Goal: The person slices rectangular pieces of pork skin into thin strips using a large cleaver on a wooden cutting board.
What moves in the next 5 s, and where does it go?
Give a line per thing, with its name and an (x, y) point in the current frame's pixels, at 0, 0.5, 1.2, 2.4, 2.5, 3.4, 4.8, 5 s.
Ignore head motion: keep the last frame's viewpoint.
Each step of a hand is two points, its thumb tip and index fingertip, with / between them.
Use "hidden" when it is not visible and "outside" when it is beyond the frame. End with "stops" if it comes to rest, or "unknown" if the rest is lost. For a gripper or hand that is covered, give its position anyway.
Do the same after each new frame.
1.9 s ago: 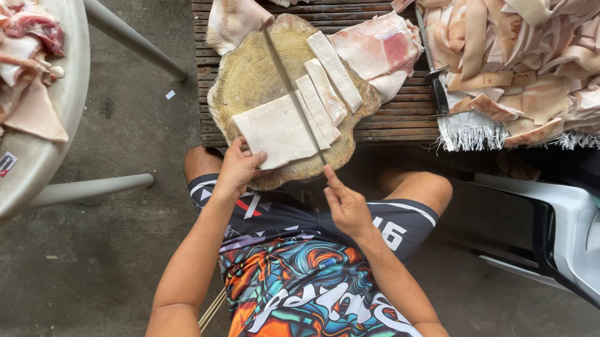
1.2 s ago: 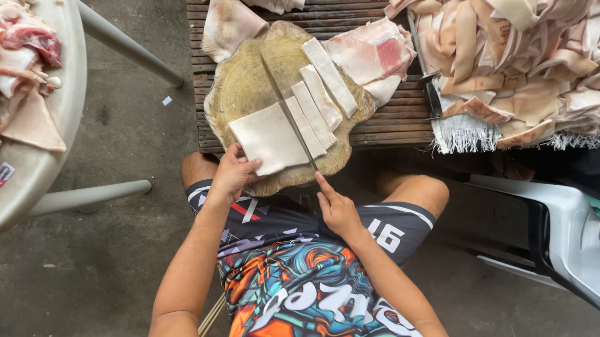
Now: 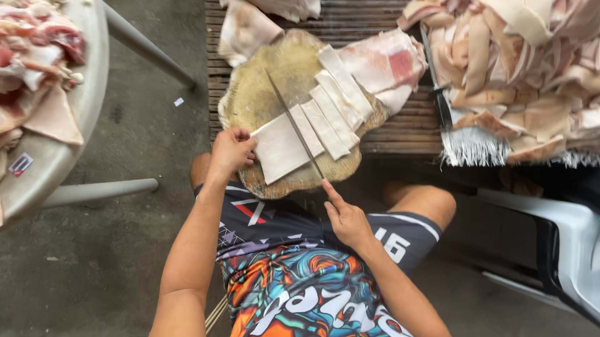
large long-bladed cleaver: (298, 133) (327, 105) (297, 104) (377, 93) (390, 87) (385, 91) (375, 102) (367, 96)
white rectangular pork skin (cut into strips): (284, 145) (286, 140) (284, 145) (321, 137) (332, 132) (322, 131) (333, 139) (335, 137)
left hand: (253, 133)/(252, 134) (261, 136)/(261, 135) (259, 139)/(257, 135) (321, 131)/(313, 107) (326, 142)/(332, 102) (313, 129)/(334, 114) (325, 147)/(336, 132) (329, 158)/(340, 130)
right hand: (327, 196)/(326, 170) (351, 214)/(362, 192) (332, 200)/(334, 170) (368, 170)/(381, 138) (378, 163)/(392, 130) (379, 153)/(390, 121) (362, 159)/(394, 130) (362, 158)/(391, 128)

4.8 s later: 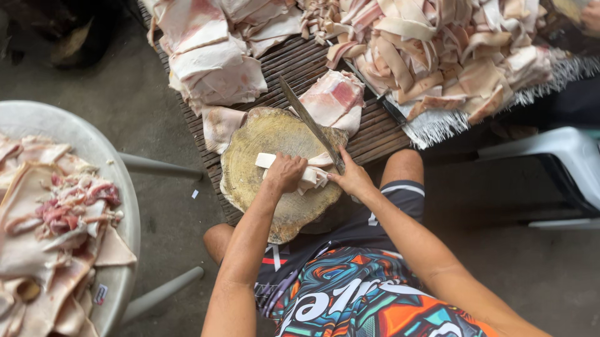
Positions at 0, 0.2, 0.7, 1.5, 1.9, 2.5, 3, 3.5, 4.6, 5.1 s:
large long-bladed cleaver: (315, 129) (308, 127) (299, 124) (298, 128) (306, 128) (299, 138) (319, 115) (316, 118) (341, 111) (339, 112)
white rectangular pork skin (cut into strips): (298, 170) (298, 169) (287, 173) (271, 180) (284, 170) (277, 166) (296, 162) (278, 158) (302, 144) (306, 150)
left hand: (295, 179)/(298, 164) (300, 187)/(299, 162) (292, 187)/(287, 163) (278, 183)/(272, 177) (292, 172)/(282, 165) (284, 165)/(284, 159) (308, 168)/(290, 155) (283, 154)/(278, 153) (316, 149)/(294, 132) (322, 147)/(311, 133)
right hand: (327, 176)/(341, 143) (327, 175)/(339, 142) (322, 173)/(332, 144) (318, 172)/(324, 145) (323, 173)/(326, 146) (320, 181)/(317, 162) (327, 167)/(326, 146) (332, 170)/(328, 147) (348, 168)/(348, 146) (347, 169)/(348, 147)

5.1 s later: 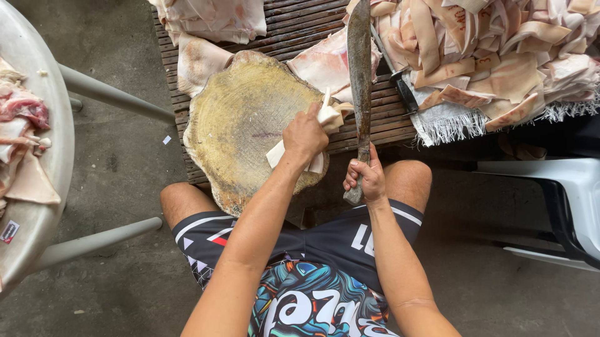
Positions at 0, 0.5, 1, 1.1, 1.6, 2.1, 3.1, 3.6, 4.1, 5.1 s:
large long-bladed cleaver: (361, 92) (367, 88) (367, 92) (369, 87) (349, 85) outside (389, 4) (372, 49) (319, 111) (326, 96)
white rectangular pork skin (cut into strips): (311, 129) (317, 138) (321, 148) (317, 147) (313, 107) outside hidden hidden hidden hidden
pork skin with red meat patch: (328, 61) (328, 61) (328, 61) (328, 61) (328, 61) (328, 61) (346, 47) (293, 70) (259, 107) (261, 91)
left hand: (330, 130)/(321, 111) (327, 146)/(327, 127) (321, 154)/(330, 133) (318, 155)/(327, 135) (328, 102)/(317, 90) outside (337, 47)/(337, 39) (255, 98)/(259, 92) (252, 126)/(262, 110) (286, 126)/(251, 129)
right hand: (354, 162)/(361, 136) (358, 159)/(366, 134) (358, 158)/(366, 133) (359, 158)/(367, 133) (355, 162)/(362, 131) (469, 70)/(485, 54) (376, 75)/(390, 55) (367, 136)/(380, 106) (337, 168)/(338, 142) (336, 161)/(338, 136)

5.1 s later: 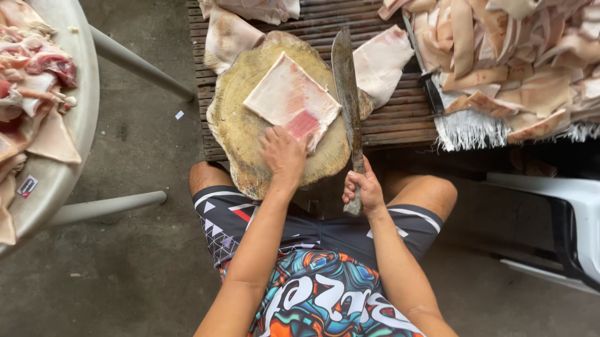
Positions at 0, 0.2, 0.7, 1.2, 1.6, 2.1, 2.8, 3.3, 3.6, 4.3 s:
large long-bladed cleaver: (350, 112) (352, 110) (297, 146) (302, 172) (297, 174) (270, 148) (281, 156) (330, 96) (335, 100) (310, 97)
pork skin with red meat patch: (292, 101) (295, 101) (276, 104) (274, 102) (274, 104) (276, 109) (280, 105) (280, 105) (284, 96) (285, 132)
small pork trimming scrap: hidden hidden hidden hidden hidden (253, 153) (256, 150) (49, 80) hidden hidden
left hand: (309, 136)/(277, 134) (310, 133)/(294, 128) (259, 134)/(261, 139) (255, 137)/(255, 146) (256, 137)/(256, 146) (242, 135)/(244, 137) (258, 151)/(257, 147) (85, 80)/(50, 63) (284, 84)/(269, 50) (255, 140)/(257, 127)
right hand: (351, 173)/(355, 150) (348, 173)/(353, 149) (335, 211)/(331, 190) (340, 229)/(335, 209) (338, 229)/(335, 210) (308, 206)/(307, 181) (320, 211)/(318, 185) (345, 157)/(347, 136) (349, 153)/(351, 133) (333, 180)/(336, 156)

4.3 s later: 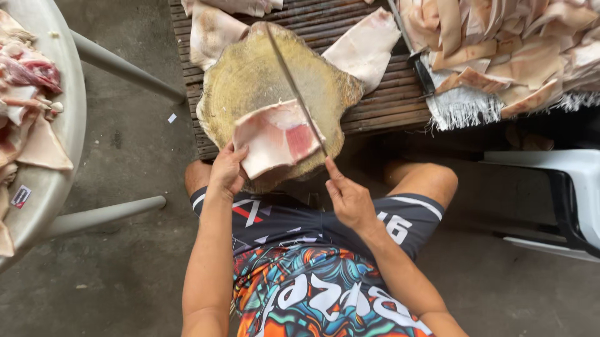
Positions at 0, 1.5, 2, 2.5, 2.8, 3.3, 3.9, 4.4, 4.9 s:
large long-bladed cleaver: (300, 101) (285, 116) (288, 116) (279, 119) (281, 109) (283, 126) (262, 132) (299, 101) (281, 115)
pork skin with red meat patch: (277, 138) (275, 139) (274, 138) (266, 145) (267, 139) (258, 142) (252, 139) (257, 123) (257, 123)
left hand: (248, 147)/(249, 135) (247, 143)/(249, 137) (248, 145)/(250, 137) (251, 146)/(252, 142) (248, 142)/(249, 139) (245, 144)/(245, 141) (251, 143)/(252, 142) (241, 147)/(241, 151) (268, 138)/(262, 124)
right hand: (329, 184)/(330, 159) (312, 183)/(308, 158) (323, 190)/(320, 165) (315, 189)/(312, 166) (320, 189)/(317, 158) (312, 185)/(308, 160) (298, 192)/(291, 167) (322, 208)/(325, 187) (313, 183)/(312, 157)

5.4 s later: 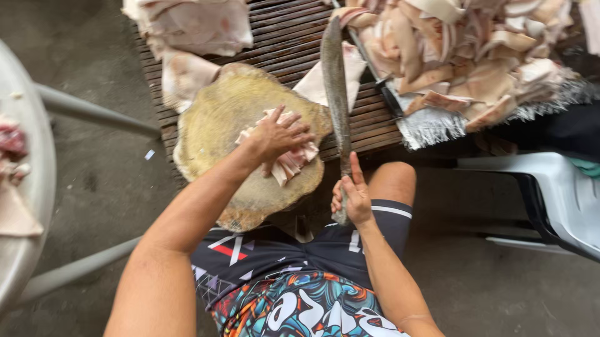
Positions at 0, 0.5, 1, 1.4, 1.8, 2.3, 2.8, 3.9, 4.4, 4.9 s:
large long-bladed cleaver: (337, 110) (310, 118) (308, 94) (464, 8) (455, 11) (396, 27) (330, 101) (331, 128) (270, 133) (324, 89)
pork skin with red meat patch: (283, 148) (292, 125) (317, 22) outside hidden hidden hidden hidden hidden hidden
pale tapered pork skin piece: (330, 80) (330, 80) (330, 80) (330, 80) (323, 67) (338, 55) (273, 114) (270, 160) (261, 165) (265, 159)
left hand: (266, 175)/(312, 138) (271, 156)/(271, 142) (298, 113)/(283, 100) outside (331, 75)/(315, 50) (321, 72)/(334, 59) (279, 167)/(288, 146) (231, 164)/(234, 159) (228, 184)/(227, 175) (233, 184)/(232, 175)
right hand: (345, 182)/(354, 156) (331, 180)/(332, 156) (332, 170)/(335, 142) (434, 91)/(460, 67) (429, 86)/(450, 69) (382, 116)/(400, 90) (345, 168)/(353, 140) (350, 182)/(352, 156) (308, 208)/(304, 182) (354, 228)/(368, 200)

